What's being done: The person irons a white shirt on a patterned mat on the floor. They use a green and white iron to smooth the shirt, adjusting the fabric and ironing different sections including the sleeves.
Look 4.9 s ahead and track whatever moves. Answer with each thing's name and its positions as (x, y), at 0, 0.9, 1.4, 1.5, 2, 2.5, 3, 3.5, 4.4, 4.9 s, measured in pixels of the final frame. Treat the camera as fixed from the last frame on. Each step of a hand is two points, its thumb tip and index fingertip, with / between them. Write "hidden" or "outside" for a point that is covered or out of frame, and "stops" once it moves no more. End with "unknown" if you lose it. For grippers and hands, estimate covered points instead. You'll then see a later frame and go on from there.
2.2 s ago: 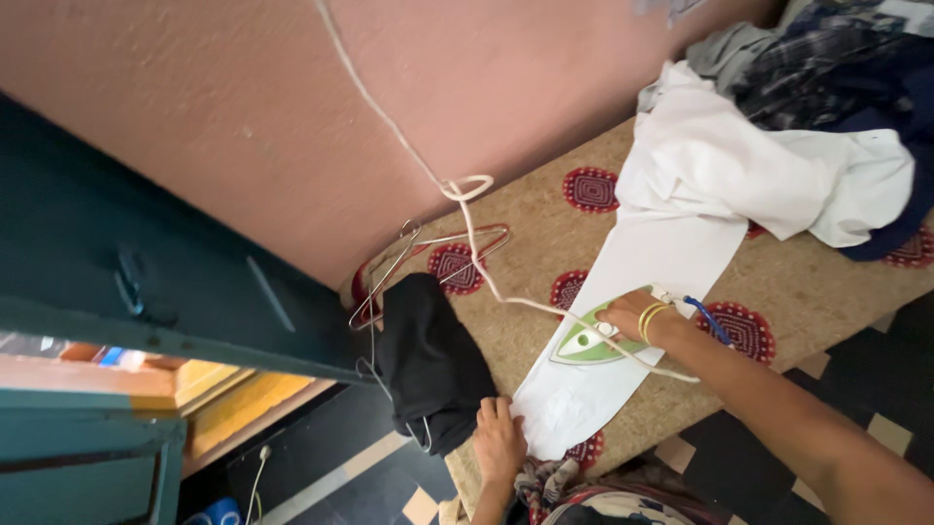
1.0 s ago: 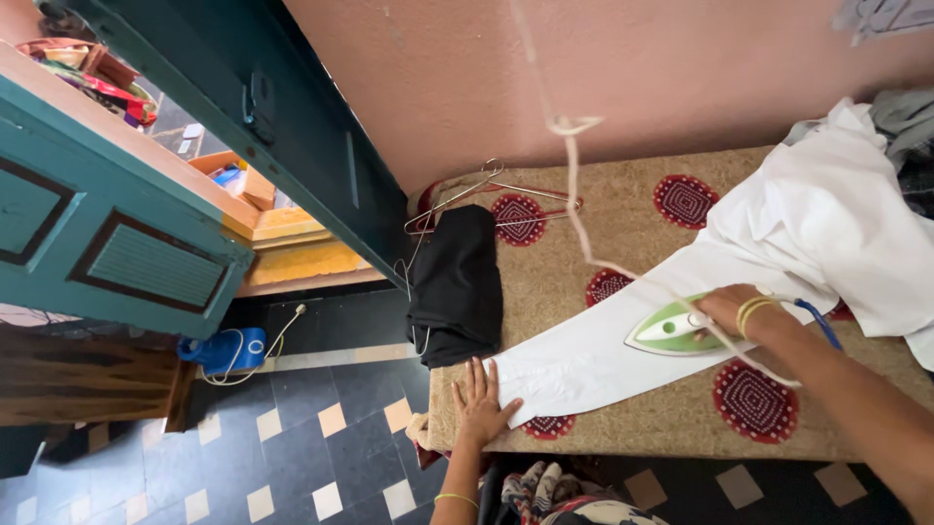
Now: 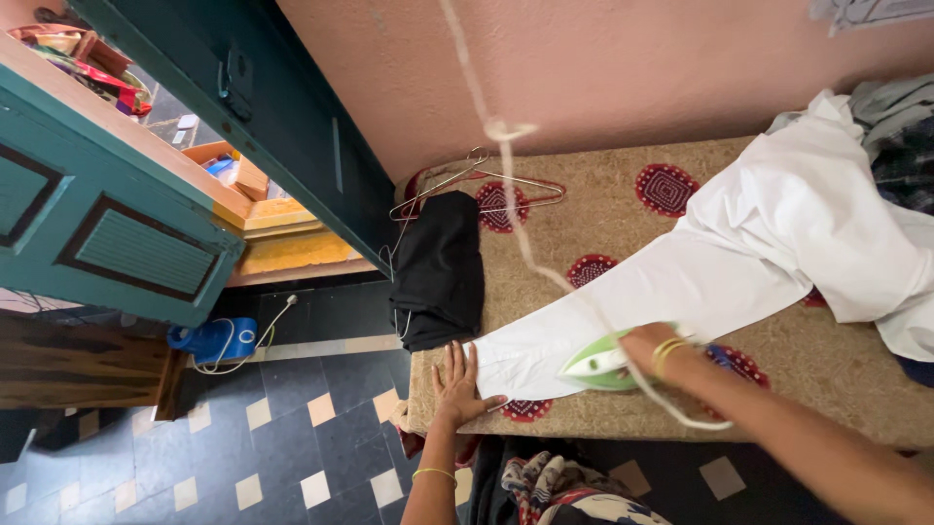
green and white iron: (616, 360) (647, 311) (654, 335) (649, 334) (692, 284) (698, 264) (734, 280) (745, 289) (714, 245) (782, 314)
right hand: (624, 370)/(631, 365) (628, 313)/(655, 306) (634, 327)/(667, 331) (631, 326)/(665, 333) (678, 270)/(709, 284) (679, 248)/(709, 271) (716, 264)/(749, 271) (716, 281)/(749, 291) (685, 248)/(711, 246) (765, 291)/(792, 316)

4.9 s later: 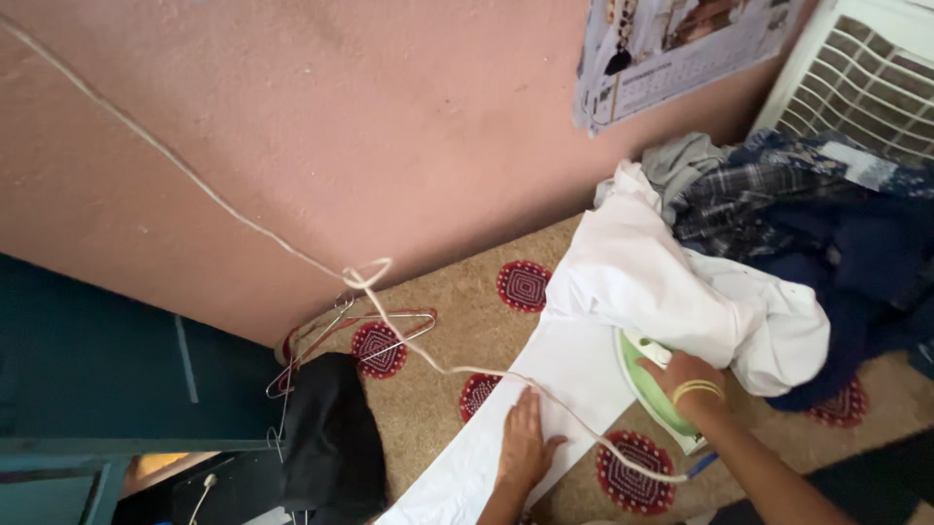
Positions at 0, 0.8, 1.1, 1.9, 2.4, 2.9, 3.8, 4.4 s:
green and white iron: (660, 382) (652, 413) (620, 425) (418, 332) (381, 387) (406, 387) stops
white shirt: (628, 306) (628, 306) (628, 306) (628, 306) (628, 306) (628, 306) (623, 311) (612, 317)
left hand: (567, 438)/(535, 388) (565, 451)/(544, 448) (561, 495)/(577, 461) (288, 446)/(299, 443) (275, 443)/(280, 432) (406, 486)/(404, 471) (494, 521)/(491, 504) outside
right hand: (639, 361)/(672, 373) (642, 388)/(660, 399) (607, 401)/(626, 413) (402, 365)/(420, 350) (373, 414)/(391, 409) (598, 383)/(604, 377) (664, 318)/(639, 280) (723, 257)/(713, 247)

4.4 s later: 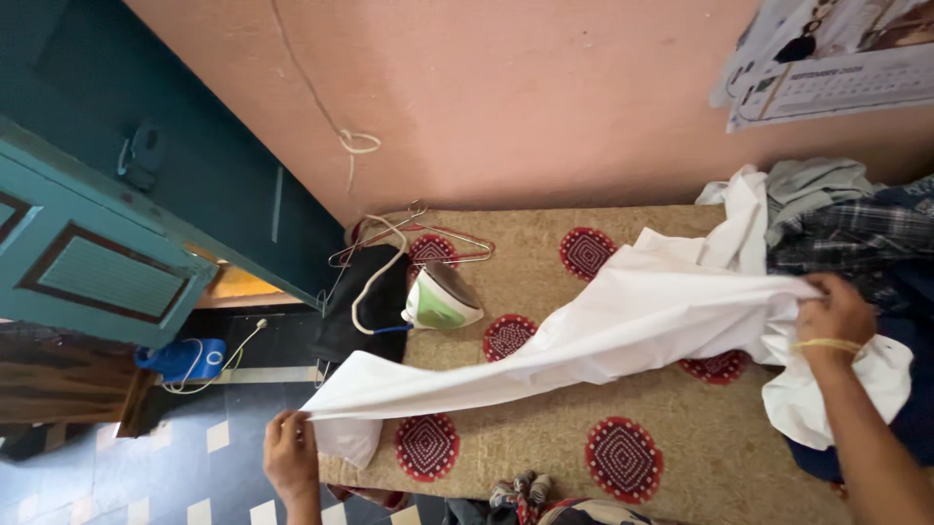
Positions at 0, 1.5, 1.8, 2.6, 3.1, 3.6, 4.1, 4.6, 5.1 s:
white shirt: (664, 314) (692, 345) (698, 321) (711, 295) (699, 339) (746, 211) (648, 311) (635, 331) (613, 325)
left hand: (304, 420)/(303, 414) (352, 433)/(352, 419) (350, 396)/(353, 386) (338, 336)/(350, 335) (266, 291)/(278, 287) (316, 251)/(316, 249) (326, 442)/(335, 415) (304, 443)/(312, 413) (450, 437)/(438, 409)
right hand: (818, 297)/(810, 283) (625, 464)/(625, 452) (686, 346)/(689, 337) (827, 278)/(825, 274) (798, 346)/(792, 335) outside (709, 415)/(688, 392) (684, 437)/(669, 412) (575, 431)/(575, 404)

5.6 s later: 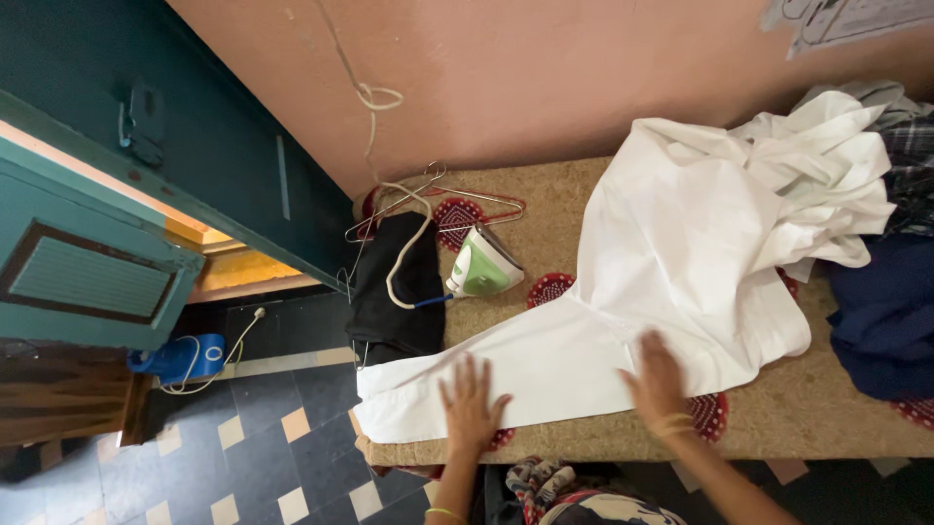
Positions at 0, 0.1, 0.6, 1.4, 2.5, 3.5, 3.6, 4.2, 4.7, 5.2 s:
green and white iron: (483, 265) (483, 265) (481, 257) (580, 295) (652, 369) (645, 401) (647, 382) (685, 389) (633, 378) (668, 392)
left hand: (506, 390)/(479, 355) (519, 393)/(484, 354) (528, 402)/(489, 357) (532, 398)/(484, 345) (583, 419)/(537, 339) (583, 416)/(537, 338) (582, 416)/(538, 338) (577, 418)/(536, 338) (575, 416)/(533, 340) (551, 408)/(494, 345)
right hand: (619, 369)/(643, 333) (581, 358)/(600, 324) (446, 288)/(474, 274) (595, 283)/(586, 288) (639, 366)/(663, 356) (627, 385)/(657, 395) (625, 361)/(655, 369) (674, 369)/(696, 392) (608, 360)/(634, 361) (648, 373)/(678, 382)

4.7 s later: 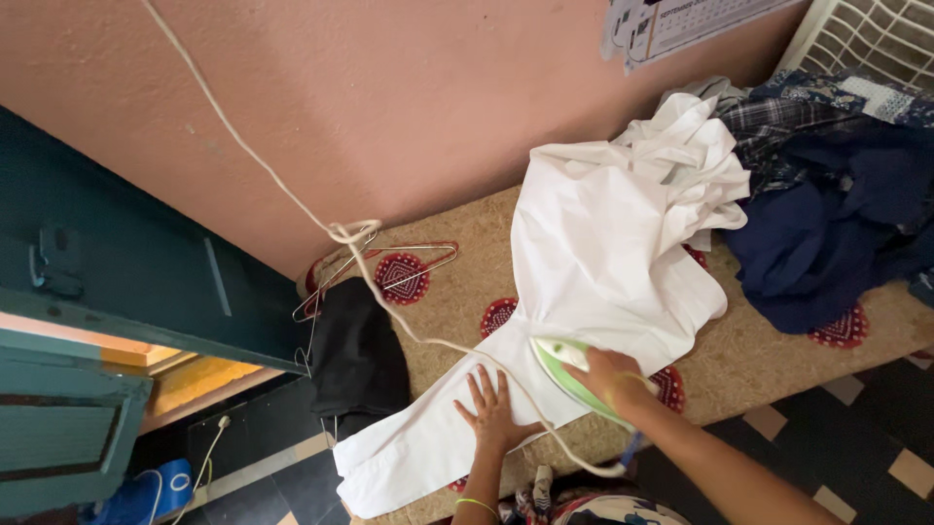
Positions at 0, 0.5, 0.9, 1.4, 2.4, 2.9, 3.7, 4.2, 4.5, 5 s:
green and white iron: (584, 376) (618, 378) (557, 334) (630, 354) (616, 357) (607, 356) (597, 379) (631, 382) (570, 356) (536, 361)
left hand: (552, 430)/(495, 369) (528, 430)/(460, 386) (533, 432)/(456, 388) (534, 429)/(456, 385) (531, 430)/(456, 383) (533, 433)/(456, 386) (535, 433)/(458, 387) (535, 436)/(457, 387) (537, 433)/(458, 385) (520, 420)/(454, 381)
right hand: (563, 367)/(587, 360) (600, 367)/(630, 367) (539, 328)/(565, 328) (618, 347)/(642, 346) (600, 349)/(630, 345) (592, 347)/(618, 350) (580, 365)/(608, 368) (615, 372)/(642, 372) (550, 349)/(577, 347) (520, 358)/(544, 345)

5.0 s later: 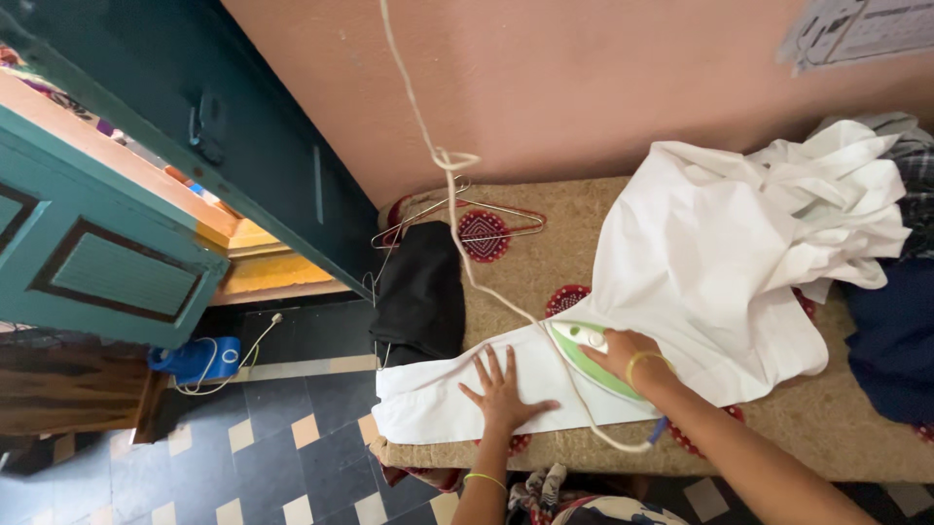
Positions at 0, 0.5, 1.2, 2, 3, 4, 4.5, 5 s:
green and white iron: (595, 357) (638, 370) (511, 380) (581, 378) (572, 367) (592, 323) (547, 256) (522, 241)
left hand: (559, 407)/(504, 348) (483, 402)/(465, 371) (468, 397)/(458, 378) (429, 406)/(399, 383) (494, 400)/(480, 373) (535, 421)/(490, 353) (544, 399)/(495, 354) (538, 381)/(504, 352)
right hand: (580, 349)/(607, 345) (621, 353)/(649, 365) (491, 367)/(518, 371) (573, 379)/(578, 366) (555, 358)/(578, 364) (579, 310)/(606, 315) (542, 238)/(558, 252) (498, 278)/(519, 268)

